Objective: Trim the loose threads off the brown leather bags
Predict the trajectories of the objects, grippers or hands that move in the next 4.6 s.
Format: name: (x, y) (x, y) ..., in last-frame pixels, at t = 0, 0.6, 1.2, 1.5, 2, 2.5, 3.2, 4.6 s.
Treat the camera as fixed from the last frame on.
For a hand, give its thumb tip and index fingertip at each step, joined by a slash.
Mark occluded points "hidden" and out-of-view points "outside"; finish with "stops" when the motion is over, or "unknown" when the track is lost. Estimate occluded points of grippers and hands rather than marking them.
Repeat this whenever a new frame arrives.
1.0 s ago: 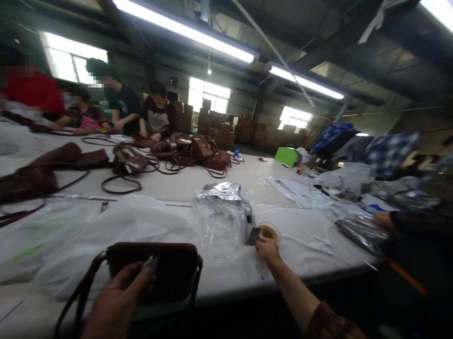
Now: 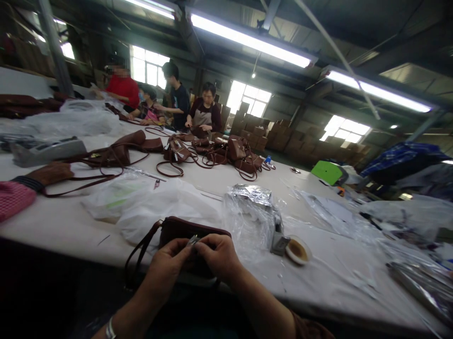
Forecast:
left hand: (196, 245)/(195, 244) (196, 244)/(194, 243) (197, 245)/(195, 242) (198, 244)/(196, 243) (198, 248)/(195, 247) (201, 249)/(195, 251) (192, 259)/(195, 253) (194, 260)/(192, 261)
right hand: (197, 245)/(195, 249) (198, 241)/(197, 247) (196, 237)/(199, 246) (199, 240)/(198, 246) (206, 246)/(199, 245) (199, 245)/(196, 247) (195, 249)/(193, 247) (196, 249)/(190, 246)

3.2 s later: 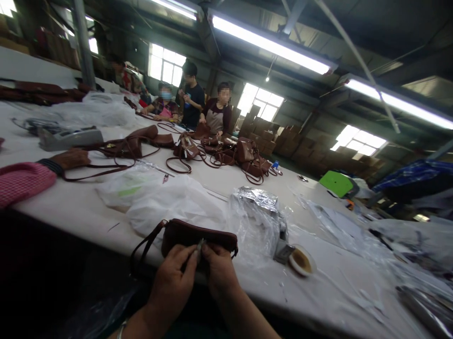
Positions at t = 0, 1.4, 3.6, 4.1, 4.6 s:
right hand: (201, 246)/(199, 244) (203, 246)/(197, 242) (307, 236)/(304, 240) (290, 240)/(289, 244) (291, 253)/(289, 259)

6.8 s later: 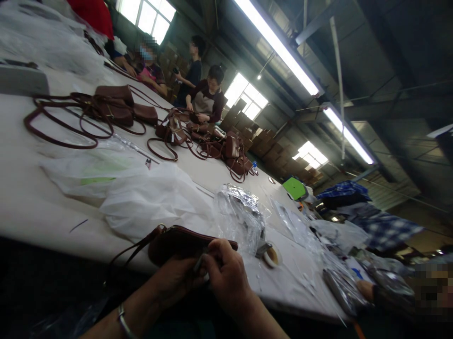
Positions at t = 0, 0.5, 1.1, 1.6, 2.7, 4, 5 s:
brown leather bag with strap: (188, 248) (187, 248) (186, 247) (192, 253) (198, 246) (201, 254) (206, 260)
left hand: (206, 260)/(208, 256) (205, 260)/(207, 255) (198, 256)/(204, 256) (197, 270)/(199, 283) (202, 249)/(203, 252) (207, 260)/(205, 256) (211, 270)/(208, 262)
right hand: (208, 260)/(207, 253) (208, 264)/(207, 256) (213, 259)/(211, 246) (213, 274)/(208, 255) (214, 254)/(211, 251) (207, 266)/(205, 270) (214, 279)/(210, 271)

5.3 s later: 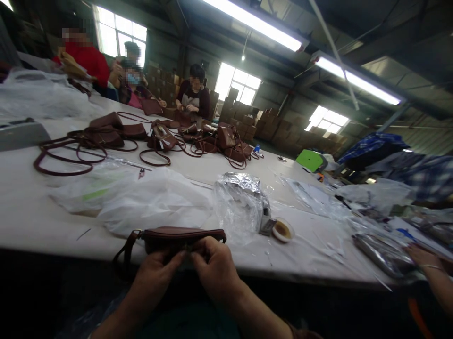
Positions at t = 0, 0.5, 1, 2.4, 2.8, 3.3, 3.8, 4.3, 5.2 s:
brown leather bag with strap: (184, 243) (185, 241) (186, 241) (184, 242) (184, 241) (185, 235) (172, 225) (174, 219) (186, 221)
left hand: (186, 251)/(189, 243) (185, 249)/(186, 241) (185, 250)/(186, 243) (180, 262)/(182, 263) (127, 249)/(123, 244) (152, 225)/(152, 221) (153, 233)/(146, 243) (158, 227)/(150, 232) (169, 228)/(165, 232)
right hand: (196, 256)/(191, 250) (205, 249)/(199, 248) (189, 249)/(185, 249) (188, 247)/(181, 250) (214, 248)/(209, 247) (214, 243)/(211, 235) (192, 220)/(186, 212) (183, 223)/(181, 220) (195, 221)/(192, 222)

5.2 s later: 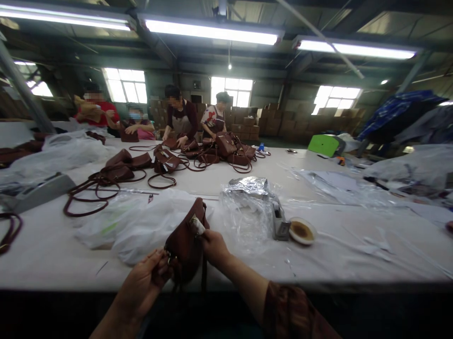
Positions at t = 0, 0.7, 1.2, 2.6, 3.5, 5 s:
brown leather bag with strap: (187, 242) (193, 240) (194, 243) (195, 240) (194, 242) (196, 245)
left hand: (167, 252)/(164, 258) (185, 232)/(183, 243) (182, 239)/(182, 250) (178, 240)/(178, 251) (184, 245)/(186, 254) (193, 259)/(189, 249)
right hand: (199, 239)/(196, 240) (203, 244)/(208, 222) (210, 240)/(205, 238) (195, 274)/(193, 277) (201, 245)/(202, 246) (204, 261)/(200, 262)

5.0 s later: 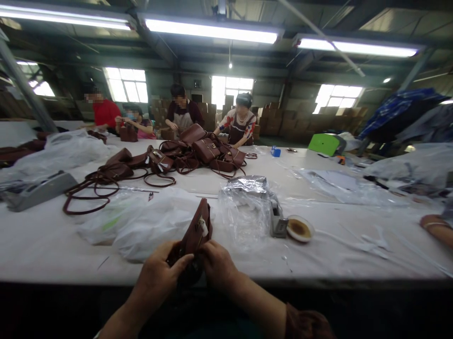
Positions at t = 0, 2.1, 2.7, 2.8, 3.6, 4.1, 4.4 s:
small white wrapping paper: hidden (228, 240) (197, 260) (197, 262) (195, 278) (192, 276) (193, 273)
right hand: (202, 256)/(197, 256) (230, 227)/(229, 232) (200, 257)/(200, 266) (200, 258)/(201, 269) (194, 273)/(194, 277) (188, 266)/(194, 274) (189, 259)/(195, 269)

